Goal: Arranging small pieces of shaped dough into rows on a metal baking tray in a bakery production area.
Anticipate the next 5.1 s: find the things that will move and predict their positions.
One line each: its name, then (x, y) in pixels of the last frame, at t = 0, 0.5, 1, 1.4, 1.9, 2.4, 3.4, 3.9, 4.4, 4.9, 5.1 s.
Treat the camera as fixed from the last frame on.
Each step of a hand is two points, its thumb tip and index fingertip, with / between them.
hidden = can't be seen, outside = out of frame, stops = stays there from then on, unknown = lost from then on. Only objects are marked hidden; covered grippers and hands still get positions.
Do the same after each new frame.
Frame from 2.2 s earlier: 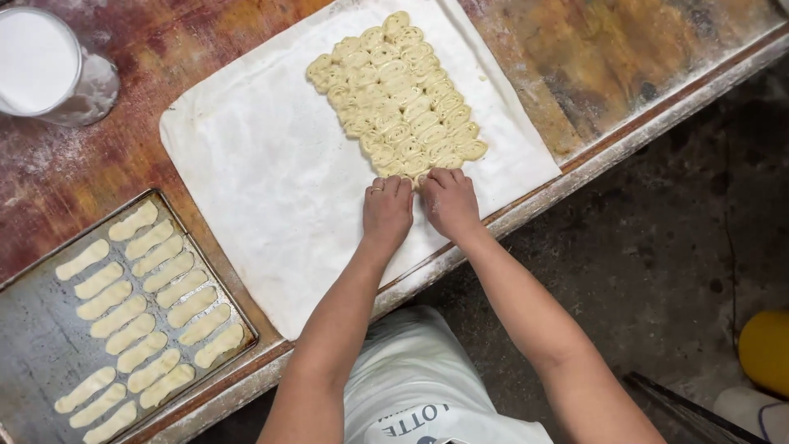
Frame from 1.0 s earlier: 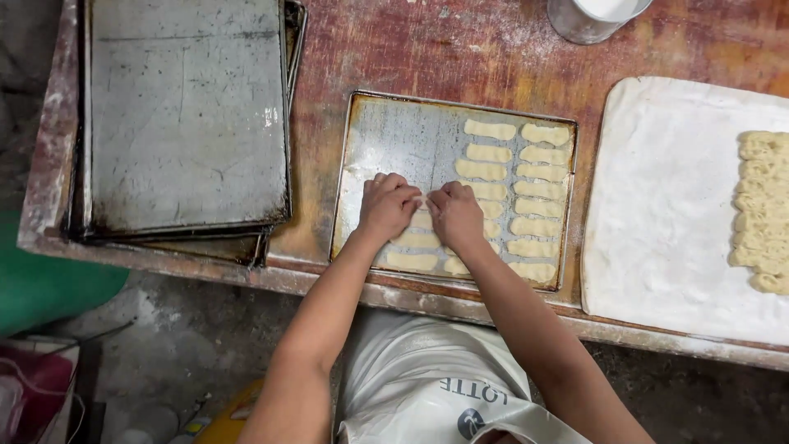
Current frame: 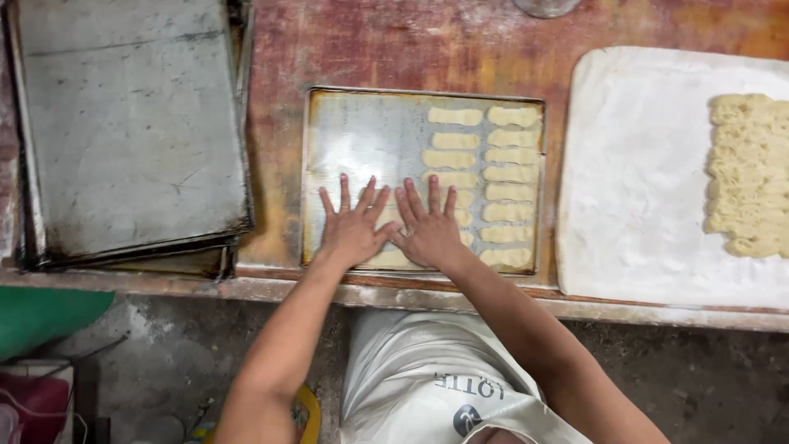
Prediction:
small oblong dough piece: hidden (704, 224) (674, 238) (548, 195) (393, 173) stops
small oblong dough piece: hidden hidden hidden hidden hidden hidden (686, 209) (685, 230) (521, 177) (394, 154) (391, 155)
left hand: (399, 222)/(386, 192) (678, 232)/(683, 222) (677, 247)/(668, 244) (549, 206)/(548, 184) (384, 176)/(386, 167) (392, 186)/(389, 156) (655, 216)/(661, 205) (681, 237)/(675, 235) (518, 188)/(518, 167) (384, 158)/(387, 139) (385, 158)/(388, 154)
right hand: (386, 230)/(398, 192) (699, 230)/(711, 217) (753, 230)/(757, 223) (563, 205)/(559, 191) (404, 176)/(405, 168) (392, 193)/(398, 166) (678, 214)/(690, 198) (738, 216)/(739, 215) (536, 185)/(531, 171) (405, 159)/(409, 145) (398, 160)/(402, 159)

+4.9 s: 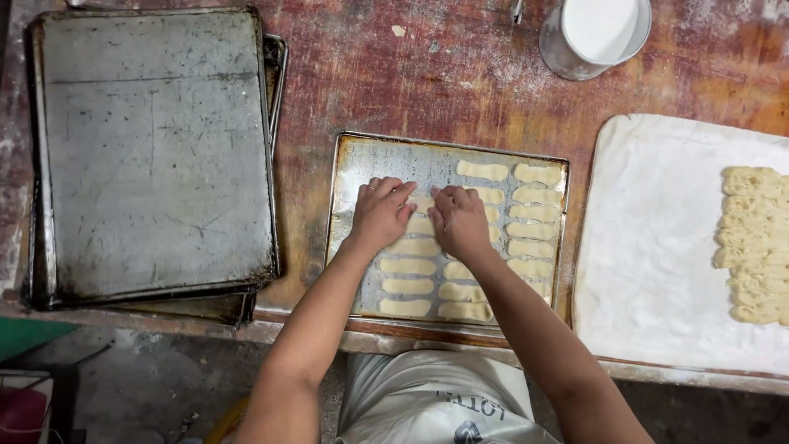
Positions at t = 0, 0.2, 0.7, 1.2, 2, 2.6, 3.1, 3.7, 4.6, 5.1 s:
small oblong dough piece: hidden hidden hidden hidden (697, 253) (539, 223) (419, 183) (418, 183) stops
left hand: (410, 207)/(414, 188) (411, 208)/(415, 203) (435, 236)/(418, 198) (502, 228)/(494, 190) (688, 260)/(691, 257) (539, 231)/(538, 213) (414, 179)/(416, 172) (408, 188)/(409, 182) (491, 213)/(485, 178) (729, 248)/(734, 238)
right hand: (431, 209)/(435, 195) (424, 209)/(428, 209) (416, 235)/(424, 200) (512, 248)/(524, 212) (753, 263)/(755, 257) (558, 229)/(555, 214) (437, 181)/(436, 179) (426, 185)/(432, 190) (498, 235)/(517, 196) (733, 242)/(730, 237)

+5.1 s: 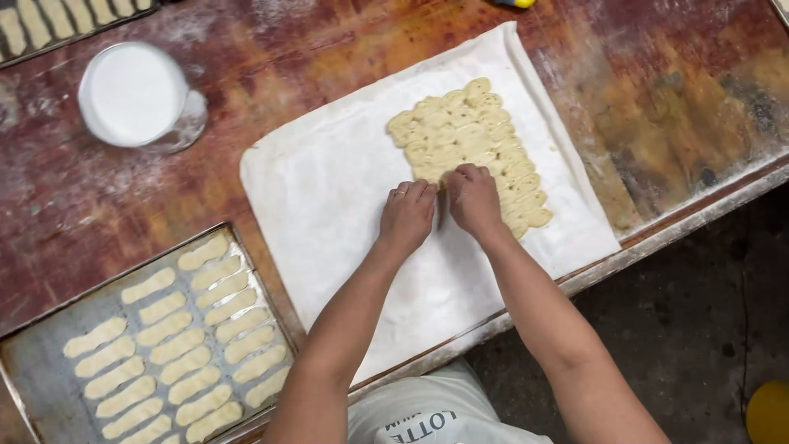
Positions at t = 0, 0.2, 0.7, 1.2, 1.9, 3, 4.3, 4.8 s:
small oblong dough piece: (440, 184) (439, 185) (354, 235) (130, 327) (104, 307) (68, 319) stops
small oblong dough piece: hidden hidden hidden hidden hidden hidden (255, 288) (52, 348)
left hand: (434, 204)/(434, 191) (436, 196)/(435, 191) (350, 245)/(349, 239) (126, 336)/(119, 326) (95, 316)/(94, 311) (259, 253)/(252, 241) (265, 294)/(261, 272) (49, 357)/(42, 343)
right hand: (450, 188)/(448, 183) (449, 192)/(449, 193) (378, 234)/(367, 223) (137, 330)/(134, 320) (106, 309)/(119, 306) (323, 240)/(322, 220) (253, 302)/(244, 284) (55, 353)/(54, 341)

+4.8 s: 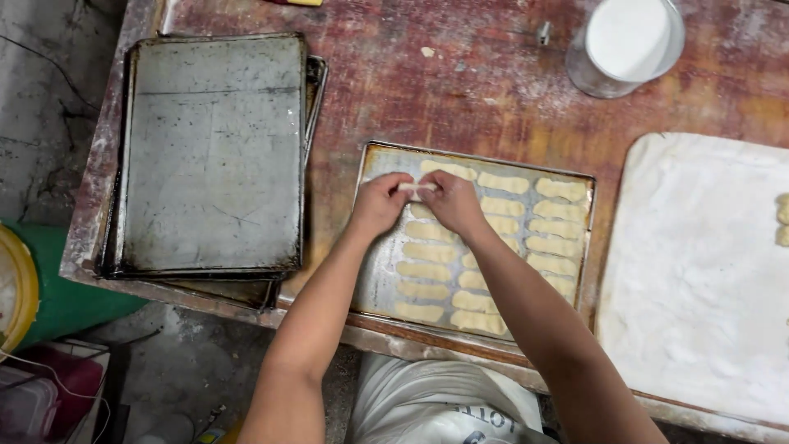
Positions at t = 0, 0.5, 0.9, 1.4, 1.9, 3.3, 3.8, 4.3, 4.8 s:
small oblong dough piece: (415, 186) (392, 162) stops
small oblong dough piece: hidden hidden hidden hidden hidden (759, 359) (707, 341) (689, 341) (712, 331)
left hand: (408, 191)/(412, 178) (384, 165)/(387, 150) (391, 186)/(386, 156) (360, 173)/(351, 140) (360, 205)/(359, 177) (755, 366)/(739, 362) (699, 344)/(697, 342) (682, 346)/(681, 342) (699, 326)/(702, 317)
right hand: (420, 192)/(421, 182) (401, 166)/(405, 155) (382, 192)/(403, 164) (362, 185)/(386, 155) (390, 211)/(409, 176) outside (761, 332)/(757, 323) (761, 340)/(756, 331) (731, 339)/(730, 317)

